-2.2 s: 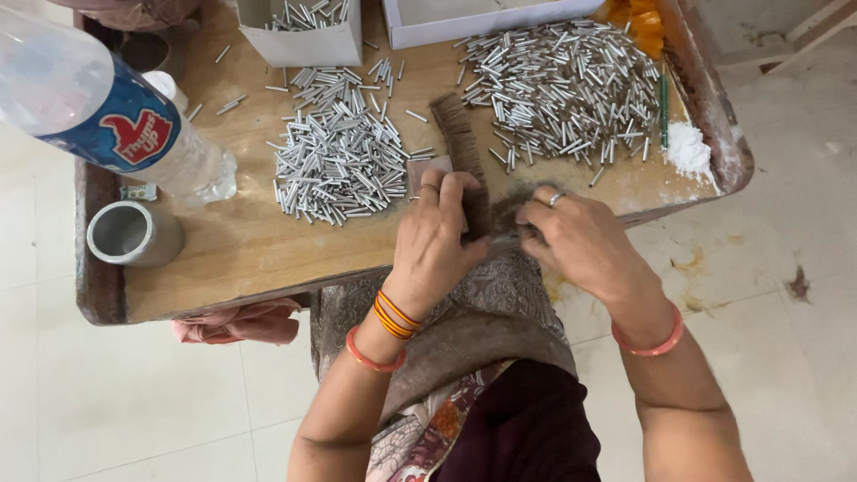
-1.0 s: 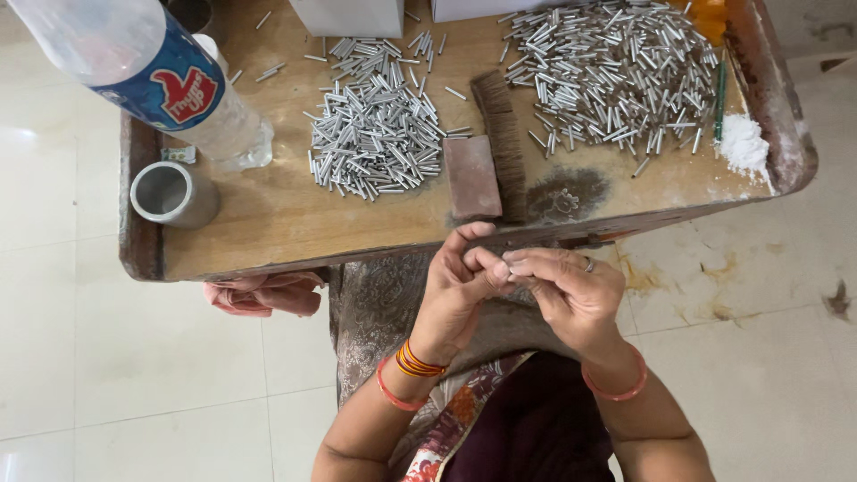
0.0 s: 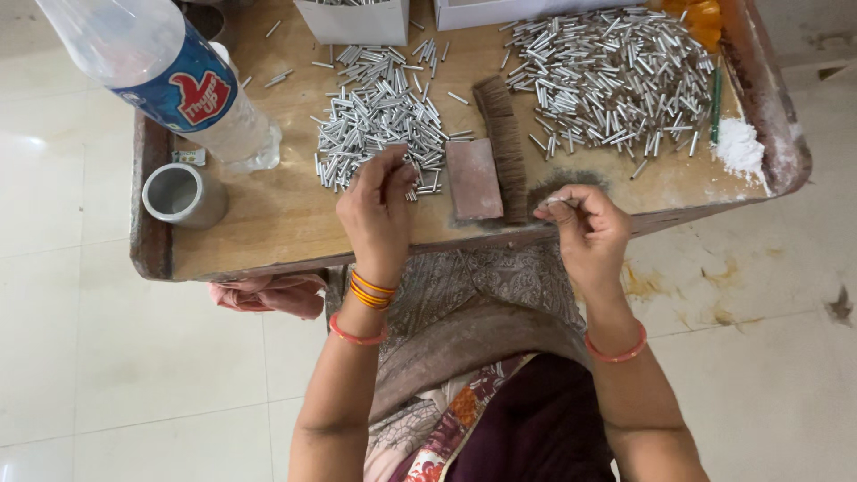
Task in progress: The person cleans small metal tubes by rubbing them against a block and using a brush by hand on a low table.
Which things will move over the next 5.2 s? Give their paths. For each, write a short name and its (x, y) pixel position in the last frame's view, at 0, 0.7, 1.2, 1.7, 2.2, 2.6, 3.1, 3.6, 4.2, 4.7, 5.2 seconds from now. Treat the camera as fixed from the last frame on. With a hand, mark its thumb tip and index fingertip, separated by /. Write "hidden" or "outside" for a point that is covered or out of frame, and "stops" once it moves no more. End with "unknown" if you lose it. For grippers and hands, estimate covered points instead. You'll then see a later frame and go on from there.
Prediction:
small metal tube: (406, 161) (513, 254) (497, 251) (493, 258) (494, 257) hidden hidden hidden hidden hidden hidden
left hand: (406, 174)/(405, 159) (503, 260)/(461, 222) (482, 252)/(443, 234) (486, 261)/(437, 229) (486, 251)/(454, 232) (511, 220)/(489, 165) (509, 205)/(511, 177) (511, 202)/(508, 190) (502, 253)/(495, 236) (511, 251)/(486, 213) (429, 200)/(433, 190)
right hand: (553, 201)/(555, 199) (526, 250)/(526, 248) (515, 269)/(515, 230) (503, 271)/(503, 258) (521, 257)/(511, 247) (569, 186)/(564, 138) (527, 202)/(524, 189) (538, 202)/(543, 192) (547, 231)/(553, 226) (514, 280)/(526, 249) (560, 201)/(558, 198)

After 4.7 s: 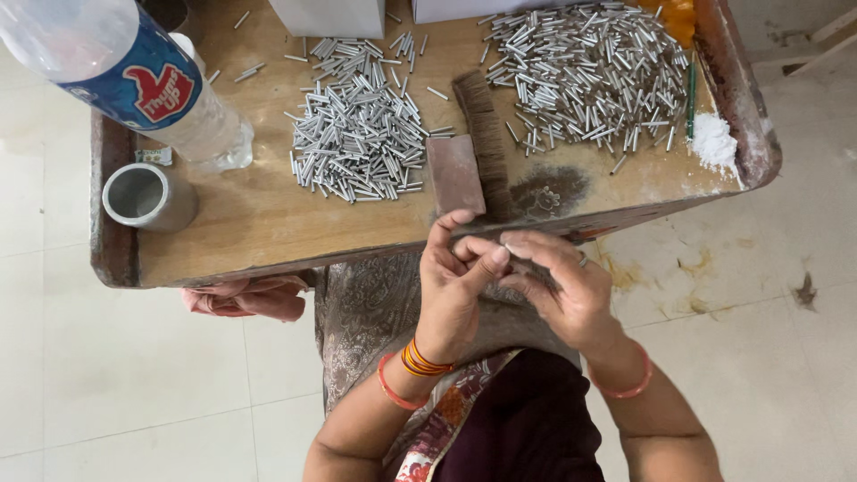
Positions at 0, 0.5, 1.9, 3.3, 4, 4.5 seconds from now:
small metal tube: hidden hidden (511, 273) (488, 288) (520, 214) (541, 164)
left hand: (500, 252)/(474, 214) (416, 202)/(421, 192) (492, 273)/(449, 253) (486, 291)/(446, 257) (482, 229)/(475, 188) (500, 215)/(500, 190)
right hand: (503, 282)/(515, 251) (547, 201)/(545, 198) (529, 270)/(533, 262) (510, 291)/(510, 281) (542, 211)/(551, 155) (515, 219)/(513, 198)

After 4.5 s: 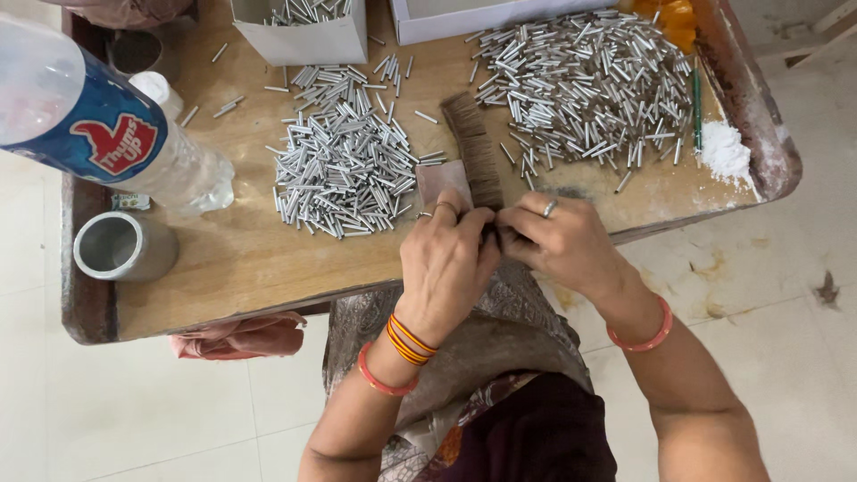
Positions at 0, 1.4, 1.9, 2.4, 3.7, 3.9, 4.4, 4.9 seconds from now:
small metal tube: hidden hidden hidden hidden (470, 290) (464, 293) (472, 299) (464, 308)
left hand: (488, 237)/(487, 212) (488, 289)/(455, 244) (442, 261)/(436, 252) (402, 219)/(396, 206) (455, 289)/(411, 276) (455, 292)/(407, 276) (462, 304)/(406, 276) (457, 308)/(403, 285)
right hand: (504, 240)/(500, 219) (500, 323)/(512, 292) (524, 251)/(523, 247) (533, 230)/(534, 224) (485, 315)/(488, 258) (472, 301)/(473, 284) (478, 314)/(476, 298) (476, 316)/(471, 302)

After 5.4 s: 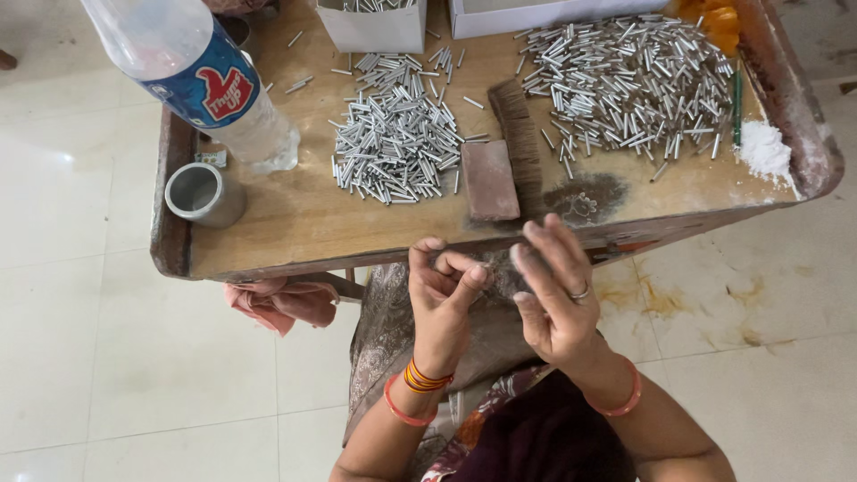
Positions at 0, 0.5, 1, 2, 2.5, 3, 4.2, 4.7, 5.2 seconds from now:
left hand: (480, 268)/(444, 237) (496, 259)/(465, 237) (515, 228)/(504, 166) (526, 211)/(529, 185) (532, 218)/(527, 192) (513, 252)/(501, 228) (458, 177)/(449, 169) (460, 227)/(467, 222) (518, 257)/(479, 224)
right hand: (495, 287)/(494, 248) (586, 195)/(594, 200) (518, 235)/(522, 189) (540, 217)/(539, 196) (580, 213)/(588, 201) (564, 231)/(568, 223) (571, 201)/(574, 200) (564, 229)/(565, 225) (546, 252)/(547, 247)

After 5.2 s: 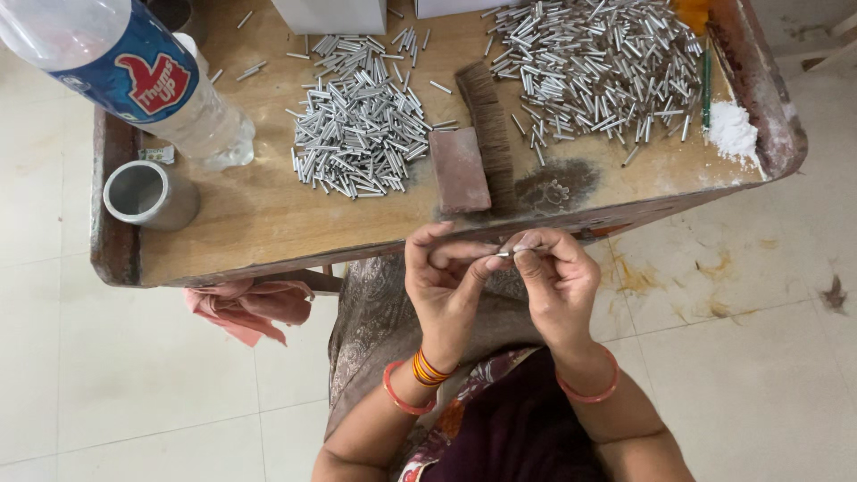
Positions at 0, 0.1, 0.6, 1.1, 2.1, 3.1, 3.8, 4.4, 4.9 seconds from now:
small metal tube: (502, 253) (501, 253) (483, 255) (475, 261) (471, 264) (593, 146) stops
left hand: (492, 258)/(450, 225) (490, 258)/(444, 227) (469, 255)/(425, 240) (465, 264)/(415, 236) (467, 266)/(433, 241) (498, 183)/(498, 147) (501, 181)/(502, 159) (483, 252)/(471, 221) (487, 256)/(463, 216)
right hand: (520, 253)/(521, 248) (516, 250)/(518, 248) (498, 264)/(499, 239) (479, 271)/(480, 255) (491, 273)/(491, 246) (516, 179)/(509, 157) (549, 178)/(554, 172) (532, 235)/(536, 226) (492, 281)/(500, 254)

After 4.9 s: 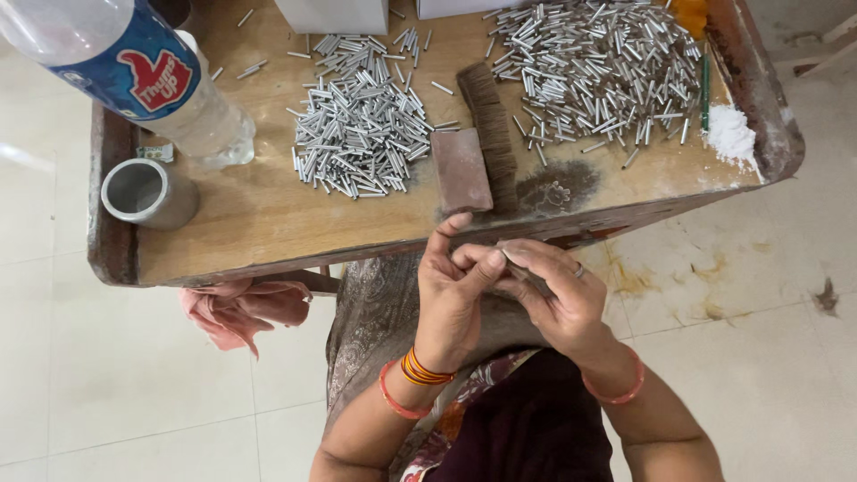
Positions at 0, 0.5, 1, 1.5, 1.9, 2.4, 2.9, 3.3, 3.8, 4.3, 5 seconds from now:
small metal tube: hidden hidden (464, 231) (512, 259) (506, 260) (486, 263) (488, 268) (482, 271) (468, 267) hidden hidden
left hand: (495, 256)/(471, 216) (395, 218)/(392, 206) (457, 243)/(452, 238) (500, 264)/(457, 224) (490, 260)/(446, 239) (479, 264)/(430, 238) (474, 269)/(427, 244) (471, 270)/(425, 245) (464, 265)/(422, 237) (505, 248)/(464, 199) (496, 186)/(497, 154)
right hand: (500, 282)/(509, 255) (556, 203)/(555, 202) (550, 229)/(548, 226) (528, 257)/(529, 252) (522, 254)/(528, 243) (497, 274)/(499, 260) (497, 284)/(495, 247) (495, 289)/(493, 262) (471, 296)/(469, 256) (564, 196)/(575, 166) (528, 186)/(525, 159)

